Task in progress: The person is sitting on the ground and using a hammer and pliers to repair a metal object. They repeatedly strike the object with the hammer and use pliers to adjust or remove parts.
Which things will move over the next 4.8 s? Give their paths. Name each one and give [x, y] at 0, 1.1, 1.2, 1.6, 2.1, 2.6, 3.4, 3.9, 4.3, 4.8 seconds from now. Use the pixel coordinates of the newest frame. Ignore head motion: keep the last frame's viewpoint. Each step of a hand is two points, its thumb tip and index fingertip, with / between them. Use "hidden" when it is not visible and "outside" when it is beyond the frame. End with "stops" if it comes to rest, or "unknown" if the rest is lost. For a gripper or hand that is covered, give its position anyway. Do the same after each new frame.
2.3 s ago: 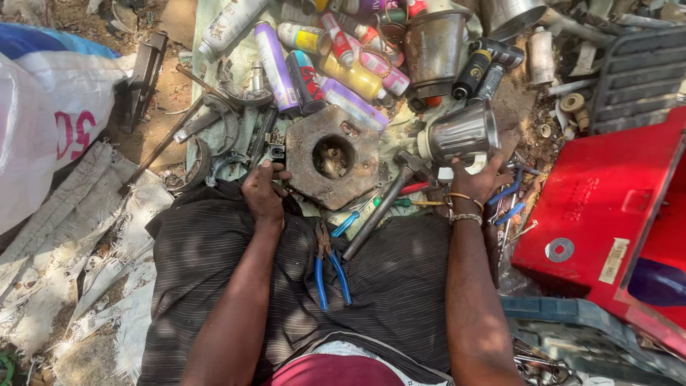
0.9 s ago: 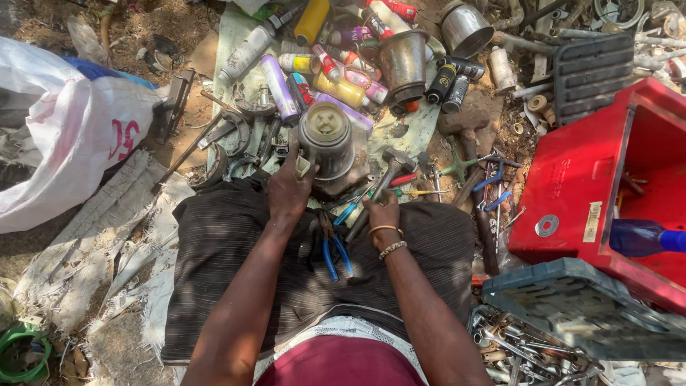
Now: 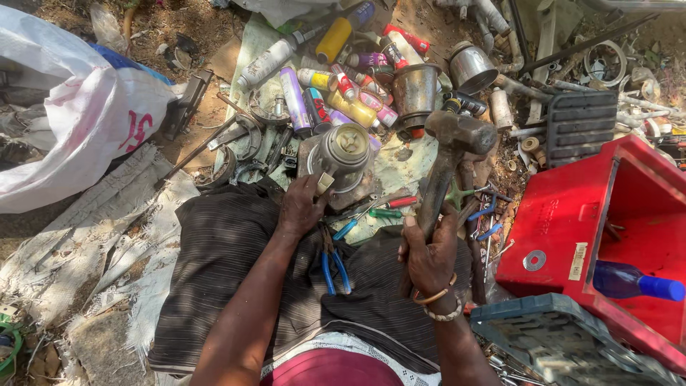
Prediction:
steel mixer jar with handle: [340, 159] [338, 163] [340, 154] [333, 169] [325, 148] [341, 164] [341, 161] [344, 165] [338, 158] [338, 158]
metal-handled hammer: [442, 172] hidden hidden [443, 158] [370, 156] [440, 156] [600, 156] [516, 156] [475, 155] [408, 197]
round cream plastic jar base: [349, 144] [343, 152] [346, 141] [343, 156] [334, 142] [344, 148] [343, 146] [232, 71] [232, 71] [231, 64]
left hand: [330, 194]/[323, 172] [328, 189]/[317, 180] [327, 188]/[316, 176] [328, 196]/[320, 178] [325, 196]/[315, 184] [324, 198]/[313, 176] [328, 202]/[313, 169] [330, 194]/[321, 176] [302, 163]/[294, 157] [244, 98]/[242, 90]

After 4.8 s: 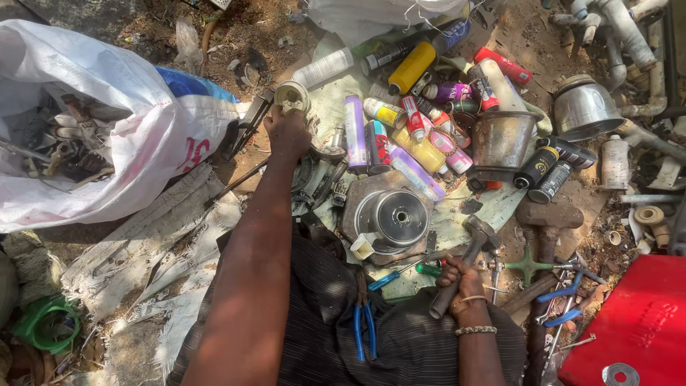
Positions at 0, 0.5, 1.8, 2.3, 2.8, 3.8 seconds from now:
steel mixer jar with handle: [390, 221] [390, 221] [409, 219] [407, 216] [401, 216] [401, 232]
metal-handled hammer: [466, 257] [465, 244] [465, 247] [487, 277] [498, 272] [525, 261]
round cream plastic jar base: [292, 99] [250, 305] hidden hidden hidden hidden
left hand: [303, 124]/[302, 116] [268, 253]/[259, 232] [418, 246]/[403, 185] [387, 250]/[376, 219] [380, 247]/[371, 232] [402, 234]/[379, 205]
right hand: [452, 259]/[453, 260] [450, 239]/[452, 239] [420, 257]/[456, 247] [477, 279]/[472, 276] [656, 374]/outside [481, 280]/[491, 282]

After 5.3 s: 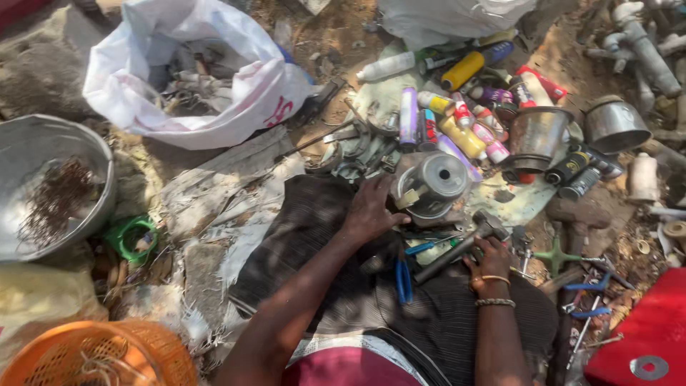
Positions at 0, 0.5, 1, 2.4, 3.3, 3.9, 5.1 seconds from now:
steel mixer jar with handle: [431, 186] [423, 158] [391, 133] hidden hidden hidden hidden
metal-handled hammer: [463, 246] [455, 238] [462, 240] [456, 241] [475, 237] stops
small metal shaft with brass bushing: hidden hidden hidden hidden hidden [375, 172] [387, 191]
left hand: [409, 218]/[393, 171] [395, 163]/[386, 165] [348, 146]/[365, 141] [350, 181]/[370, 185] [354, 158]/[374, 161] [382, 145]/[383, 157] [381, 186]/[384, 181]
right hand: [482, 239]/[483, 232] [472, 232]/[478, 227] [481, 236]/[486, 232] [473, 239]/[474, 233] [422, 176]/[426, 178] [429, 188]/[431, 187] [437, 234]/[442, 212]

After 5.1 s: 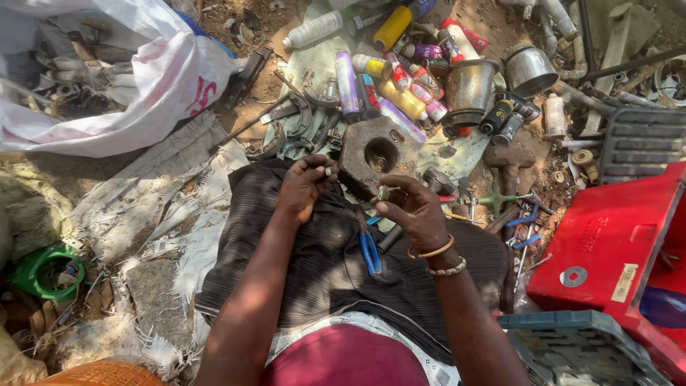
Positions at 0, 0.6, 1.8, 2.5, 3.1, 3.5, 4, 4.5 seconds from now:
blue-handled pliers: [368, 244] [368, 244] [368, 244] [368, 244] [368, 244] [368, 244] [368, 244] [396, 226]
small metal shaft with brass bushing: [329, 170] hidden [358, 176] [406, 202] [404, 213] [404, 211] [313, 191] [350, 187]
left hand: [322, 167]/[324, 160] [343, 170]/[344, 160] [356, 184]/[361, 168] [394, 210]/[397, 191] [391, 208]/[389, 207] [402, 221]/[402, 198] [305, 179]/[310, 180] [352, 190]/[350, 175]
right hand: [383, 209]/[385, 186] [367, 186]/[368, 175] [404, 210]/[403, 197] [416, 215]/[416, 198] [415, 224]/[423, 211] [416, 214]/[412, 202] [413, 215]/[413, 223] [405, 241]/[400, 231]

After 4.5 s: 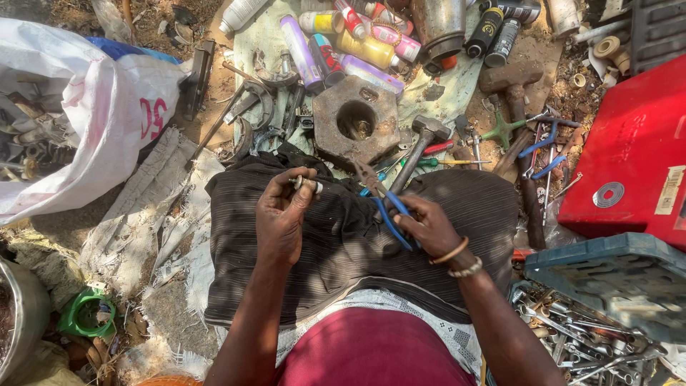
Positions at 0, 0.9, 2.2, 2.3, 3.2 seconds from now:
blue-handled pliers: [384, 202] [404, 195] [410, 200] [409, 199] [380, 189]
small metal shaft with brass bushing: [308, 184] [380, 163] [390, 164] [385, 167] hidden
left hand: [310, 188]/[305, 171] [384, 174]/[374, 153] [392, 175]/[391, 163] [388, 175]/[386, 163] [380, 225]/[368, 186]
right hand: [395, 217]/[389, 205] [393, 222]/[403, 183] [401, 230]/[401, 190] [398, 229]/[391, 194] [375, 226]/[373, 185]

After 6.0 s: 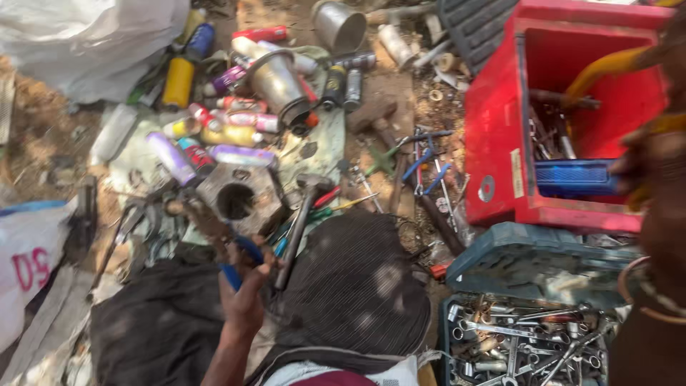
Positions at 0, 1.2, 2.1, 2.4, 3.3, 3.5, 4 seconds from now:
blue-handled pliers: [223, 244] [329, 207] [317, 207] stops
yellow-handled pliers: [611, 80] [259, 234] [269, 240] [276, 242] [290, 230] stops
small metal shaft with brass bushing: [177, 206] [313, 161] [293, 179] [286, 179] [287, 181] stops
left hand: [266, 264]/[258, 239] [263, 250]/[238, 231] [282, 270]/[287, 254] [290, 277]/[294, 261] [304, 243]/[290, 231] [305, 239]/[293, 226] [299, 243]/[293, 232]
right hand: [649, 128]/[650, 103] [312, 222]/[317, 207] [315, 234]/[311, 216] [313, 233]/[312, 217] [310, 235]/[310, 215] stops

